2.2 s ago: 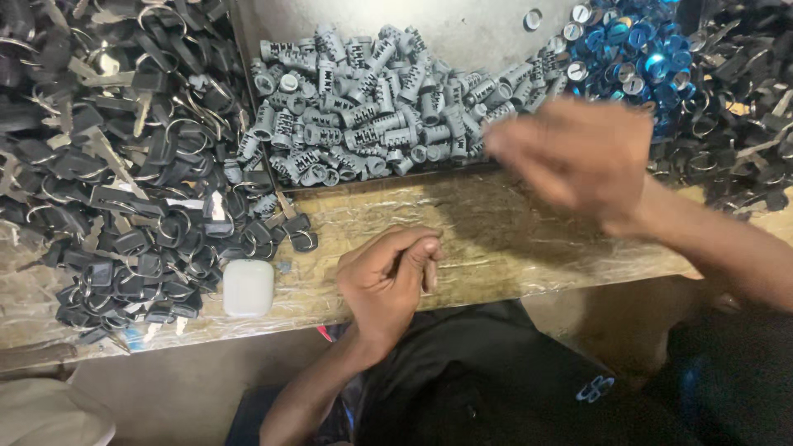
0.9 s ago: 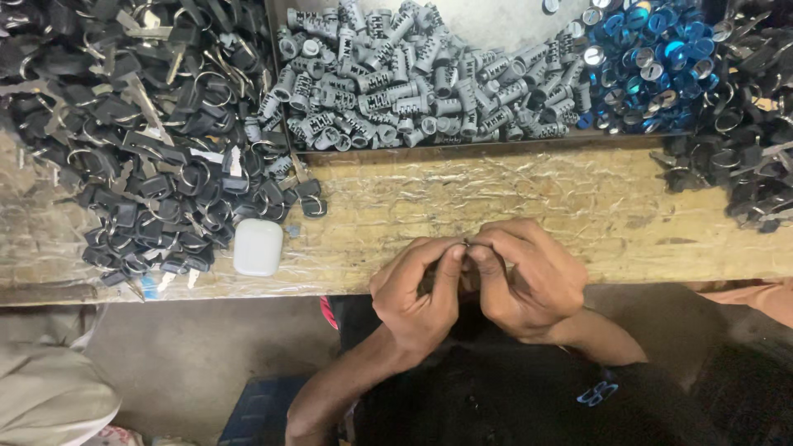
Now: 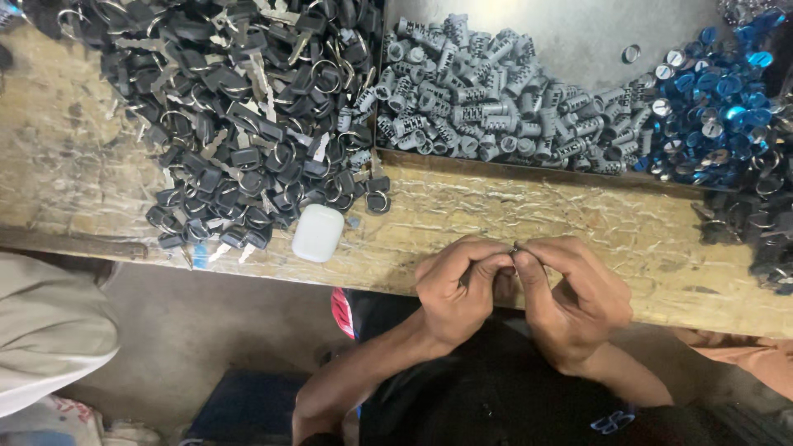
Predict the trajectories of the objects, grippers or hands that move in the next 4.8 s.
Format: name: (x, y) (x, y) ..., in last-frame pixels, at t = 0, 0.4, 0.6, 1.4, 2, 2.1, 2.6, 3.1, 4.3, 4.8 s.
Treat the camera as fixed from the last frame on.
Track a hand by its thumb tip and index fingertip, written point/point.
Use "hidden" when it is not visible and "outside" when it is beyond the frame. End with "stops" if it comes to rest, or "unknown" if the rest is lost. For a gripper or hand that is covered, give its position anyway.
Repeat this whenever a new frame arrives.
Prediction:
left hand: (508, 249)/(506, 245) (494, 250)/(497, 248) (478, 234)/(476, 234) (469, 229)/(468, 231) (495, 249)/(507, 255) (496, 254)/(507, 260) (506, 262)/(515, 266) (509, 268)/(521, 270) (507, 251)/(513, 243) (504, 258)/(512, 250)
right hand: (522, 250)/(531, 244) (544, 178)/(543, 176) unknown

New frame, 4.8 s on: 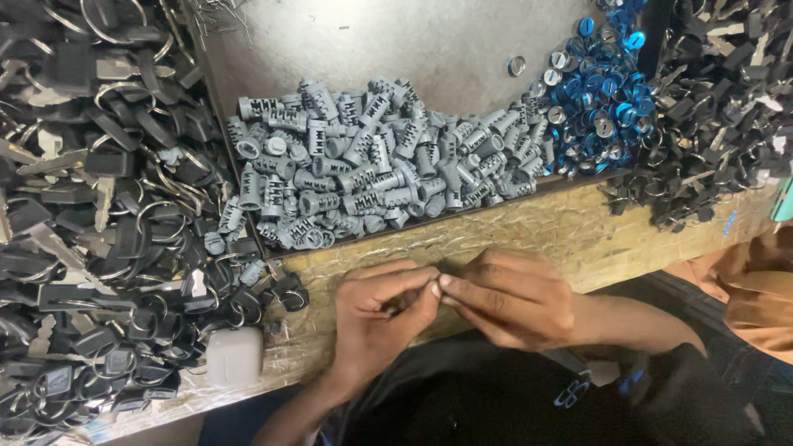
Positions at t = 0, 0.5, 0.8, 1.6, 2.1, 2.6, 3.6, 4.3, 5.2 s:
grey lock cylinder: hidden hidden (538, 140) (471, 296) (464, 308) (463, 294) (424, 279) (466, 312) (424, 293)
blue lock cap: hidden hidden hidden hidden hidden hidden (492, 62) (470, 309) (427, 291)
left hand: (437, 288)/(442, 277) (417, 275)/(414, 276) (423, 271)/(433, 279) (456, 295)/(454, 299) (454, 307)/(450, 313) (458, 294)/(448, 297) (423, 278)/(420, 270) (462, 313)/(458, 304) (420, 288)/(423, 279)

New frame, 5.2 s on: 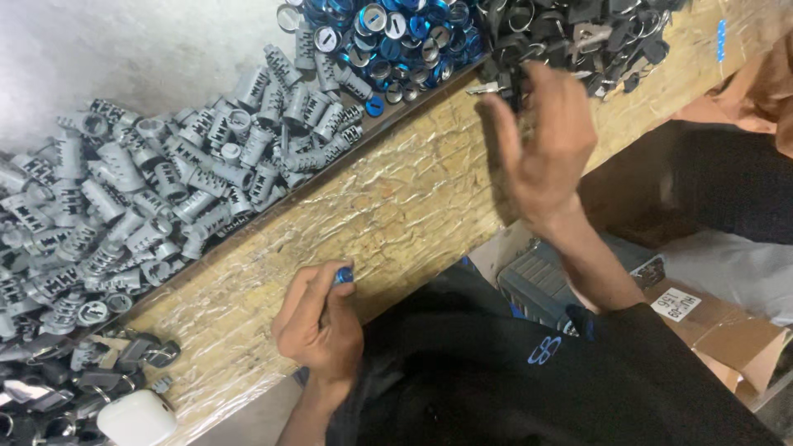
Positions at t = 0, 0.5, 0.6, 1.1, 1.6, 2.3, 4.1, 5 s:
grey lock cylinder: (342, 278) (336, 274) (334, 273) (341, 287) (329, 279) (313, 268) (287, 235) (287, 235)
blue lock cap: (344, 275) (339, 271) (336, 271) (342, 283) (323, 296) (317, 265) (305, 232) (305, 232)
black-headed keys on a ring: hidden (440, 159) (440, 154) (430, 246) (363, 283) (350, 252) (323, 232) (323, 232)
left hand: (335, 275)/(337, 264) (341, 269)/(339, 256) (341, 267)/(337, 255) (348, 282)/(359, 262) (333, 300)/(330, 277) (328, 258)/(322, 244) (360, 249)/(362, 240) (303, 271)/(304, 269)
right hand: (495, 95)/(522, 70) (460, 171)/(460, 150) (451, 172)/(454, 146) (438, 220)/(420, 210) (366, 286)/(376, 278) (392, 246)/(367, 181) (397, 215)/(365, 197) outside

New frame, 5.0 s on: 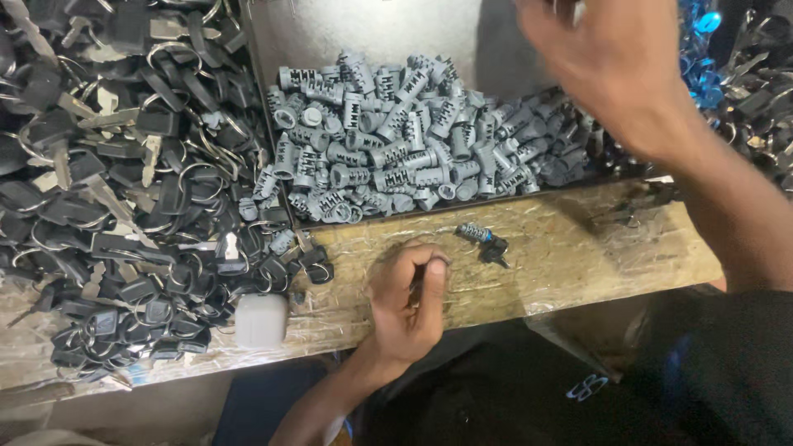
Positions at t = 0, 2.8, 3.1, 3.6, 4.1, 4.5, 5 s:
left hand: (440, 261)/(442, 261) (477, 168)/(478, 149) (484, 156)/(493, 136) (467, 163)/(476, 144) (466, 166)/(472, 149) (467, 175)/(475, 157) (468, 186)/(478, 168)
right hand: (543, 35)/(542, 39) (527, 139)/(520, 144) (548, 134)/(539, 142) (499, 157)/(500, 139) (487, 171)/(495, 154) (474, 177)/(488, 162) (489, 201)/(496, 179)

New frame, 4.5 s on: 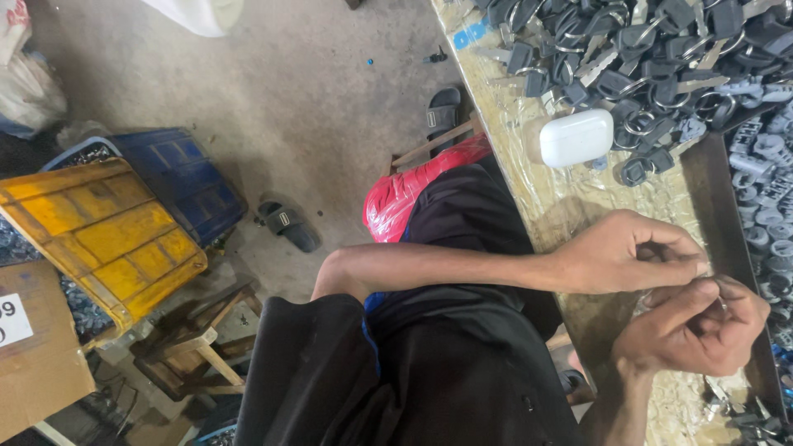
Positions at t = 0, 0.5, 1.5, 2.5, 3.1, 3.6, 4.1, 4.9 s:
left hand: (696, 276)/(696, 274) (710, 282)/(717, 282) (719, 280)/(716, 289) (710, 280)/(718, 278) (680, 274)/(686, 276) (676, 284)/(682, 283) (670, 300)/(675, 297) (633, 318)/(633, 315)
right hand: (710, 283)/(706, 287) (728, 307)/(728, 302) (726, 303)/(725, 295) (729, 304)/(726, 302) (699, 289)/(693, 296) (695, 313)/(695, 308) (692, 318)/(695, 316) outside

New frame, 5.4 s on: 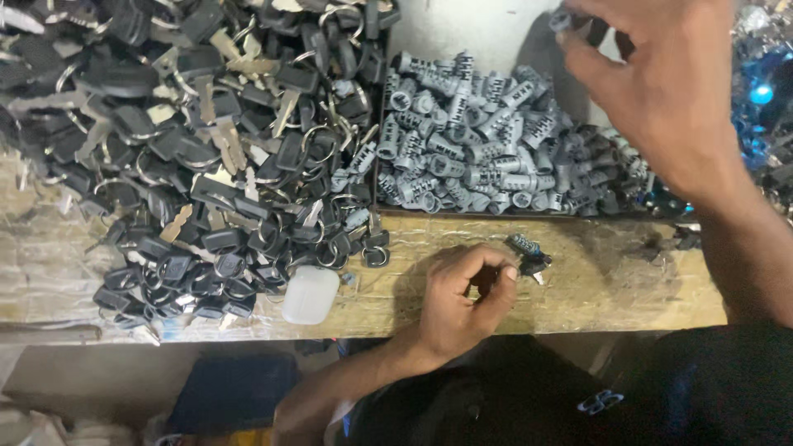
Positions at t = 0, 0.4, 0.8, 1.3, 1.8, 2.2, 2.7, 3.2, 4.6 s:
grey lock cylinder: (523, 243) (523, 243) (523, 243) (523, 243) (523, 243) (523, 243) (523, 243) (523, 243) (546, 275)
blue lock cap: (535, 249) (535, 249) (535, 249) (535, 249) (535, 249) (535, 249) (535, 249) (535, 249) (546, 290)
black-headed keys on a ring: (534, 264) (534, 264) (534, 264) (534, 264) (534, 264) (534, 264) (534, 264) (534, 264) (534, 310)
grey lock cylinder: (561, 21) (530, 289) (530, 304) (522, 309) (474, 274) (464, 265) (463, 267) (488, 335) (471, 304)
blue lock cap: hidden hidden hidden hidden hidden hidden (644, 64) (497, 324) (477, 302)
left hand: (513, 271)/(510, 273) (501, 286)/(511, 295) (513, 300)/(516, 304) (516, 304)/(510, 304) (471, 268)/(472, 261) (454, 262)/(458, 253) (455, 264)/(460, 253) (491, 320)/(485, 308) (484, 307)/(477, 288)
right hand: (572, 42)/(570, 23) (533, 290)/(539, 267) (535, 304)/(538, 287) (522, 312)/(531, 295) (573, 231)/(596, 187) (657, 63)/(675, 70) (638, 87)/(653, 78) (507, 337)/(517, 318) (500, 320)/(524, 314)

